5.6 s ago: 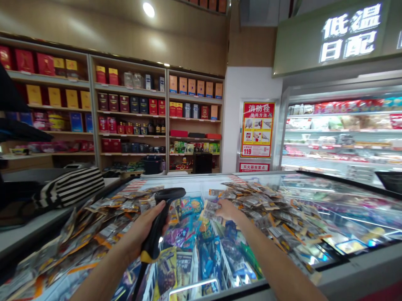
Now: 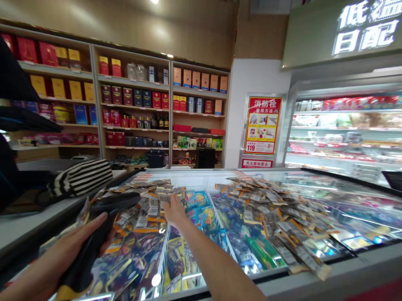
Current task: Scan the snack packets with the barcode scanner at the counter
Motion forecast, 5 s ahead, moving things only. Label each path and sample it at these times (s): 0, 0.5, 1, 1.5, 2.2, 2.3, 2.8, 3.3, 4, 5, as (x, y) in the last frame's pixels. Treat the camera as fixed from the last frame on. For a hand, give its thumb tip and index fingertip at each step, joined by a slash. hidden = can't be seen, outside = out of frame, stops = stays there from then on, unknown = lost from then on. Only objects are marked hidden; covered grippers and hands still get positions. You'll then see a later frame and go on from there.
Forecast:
black and yellow barcode scanner: (143, 223) (153, 222) (155, 226) (167, 224) (151, 224) (140, 226) (99, 237) (126, 231) (156, 224) (176, 225)
clear and orange snack packet: hidden hidden (234, 203) (213, 195) (183, 205) (180, 206) (155, 213) (156, 233) (156, 233) hidden
right hand: (168, 202)/(170, 196) (247, 194)/(247, 193) (242, 208)/(236, 201) (216, 196)/(215, 192) unknown

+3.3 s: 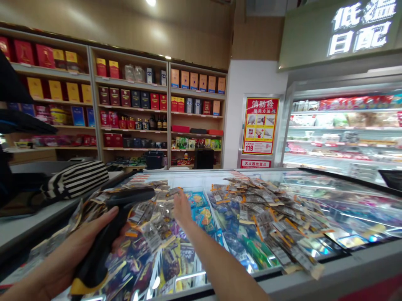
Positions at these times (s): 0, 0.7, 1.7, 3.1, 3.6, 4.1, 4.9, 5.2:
black and yellow barcode scanner: (116, 234) (148, 226) (167, 226) (131, 229) (154, 228) (159, 226) (154, 231) (152, 234)
clear and orange snack packet: (219, 196) (214, 201) (215, 195) (162, 210) hidden hidden hidden hidden
clear and orange snack packet: hidden hidden hidden hidden hidden (228, 196) (215, 194) (211, 197)
right hand: (177, 196)/(178, 190) (218, 199)/(219, 195) (220, 197)/(220, 196) (204, 200)/(202, 196) (250, 230)/(248, 212) (232, 198)/(229, 190) (220, 189)/(220, 189) (216, 193)/(217, 193)

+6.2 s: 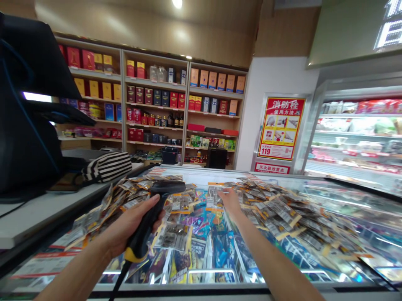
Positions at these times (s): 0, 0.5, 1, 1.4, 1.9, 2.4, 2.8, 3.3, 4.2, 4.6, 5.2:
black and yellow barcode scanner: (151, 215) (124, 219) (146, 219) (158, 220) (162, 221) (171, 224) (171, 223) (135, 211) (148, 199) (184, 186) (184, 192)
clear and orange snack packet: (215, 196) (179, 201) (183, 203) hidden hidden hidden hidden hidden hidden hidden hidden
clear and orange snack packet: hidden (254, 218) (253, 216) (230, 218) (228, 199) (230, 196) (230, 196) (209, 196) (188, 198) hidden hidden
left hand: (162, 198)/(164, 212) (137, 205)/(139, 211) (156, 202)/(158, 213) (169, 203)/(170, 215) (171, 204)/(175, 216) (180, 206)/(182, 219) (181, 207)/(181, 222) (145, 195)/(148, 207) (154, 186)/(156, 194) (187, 175)/(190, 182) (189, 181)/(193, 189)
right hand: (219, 191)/(221, 191) (190, 195)/(189, 190) (250, 213)/(253, 215) (232, 215)/(229, 210) (229, 201)/(229, 199) (231, 199)/(233, 197) (232, 199)/(233, 198) (213, 194)/(215, 187) (193, 192)/(198, 193) (259, 199)/(259, 192) (243, 188)/(242, 184)

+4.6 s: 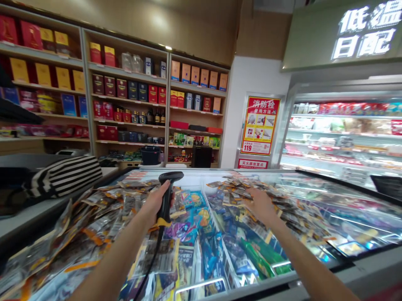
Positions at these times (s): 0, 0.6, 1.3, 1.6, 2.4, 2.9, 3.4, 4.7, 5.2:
black and yellow barcode scanner: (166, 196) (167, 202) (172, 209) (168, 206) (139, 201) (152, 204) (161, 205) hidden (167, 229)
clear and orange snack packet: hidden (227, 184) (208, 184) (203, 191) (168, 200) (168, 201) hidden hidden hidden
left hand: (170, 182)/(173, 190) (171, 189)/(177, 198) (179, 194)/(184, 204) (172, 190)/(176, 202) (147, 185)/(147, 197) (154, 189)/(158, 200) (166, 191)/(171, 202) unknown
right hand: (245, 198)/(245, 191) (229, 189)/(228, 185) (213, 195)/(213, 191) (210, 196)/(215, 187) (182, 194)/(187, 189) unknown

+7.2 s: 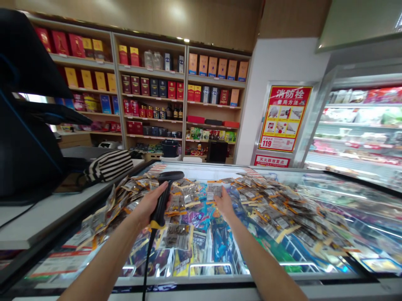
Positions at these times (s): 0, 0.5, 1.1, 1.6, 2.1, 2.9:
black and yellow barcode scanner: (163, 196) (152, 202) (166, 207) (171, 210) (184, 216) (147, 207)
clear and orange snack packet: (214, 192) (192, 188) (194, 203) hidden hidden hidden
clear and orange snack packet: hidden hidden hidden (246, 194) (227, 191) (196, 196)
left hand: (168, 184)/(171, 192) (158, 190)/(163, 194) (172, 195)/(175, 200) (179, 197)/(180, 207) (190, 201)/(194, 212) (156, 192)/(159, 201)
right hand: (216, 196)/(217, 185) (199, 186)/(198, 181) (224, 195)/(225, 188) (250, 197)/(253, 196) (227, 198)/(227, 195) (202, 194)/(201, 189)

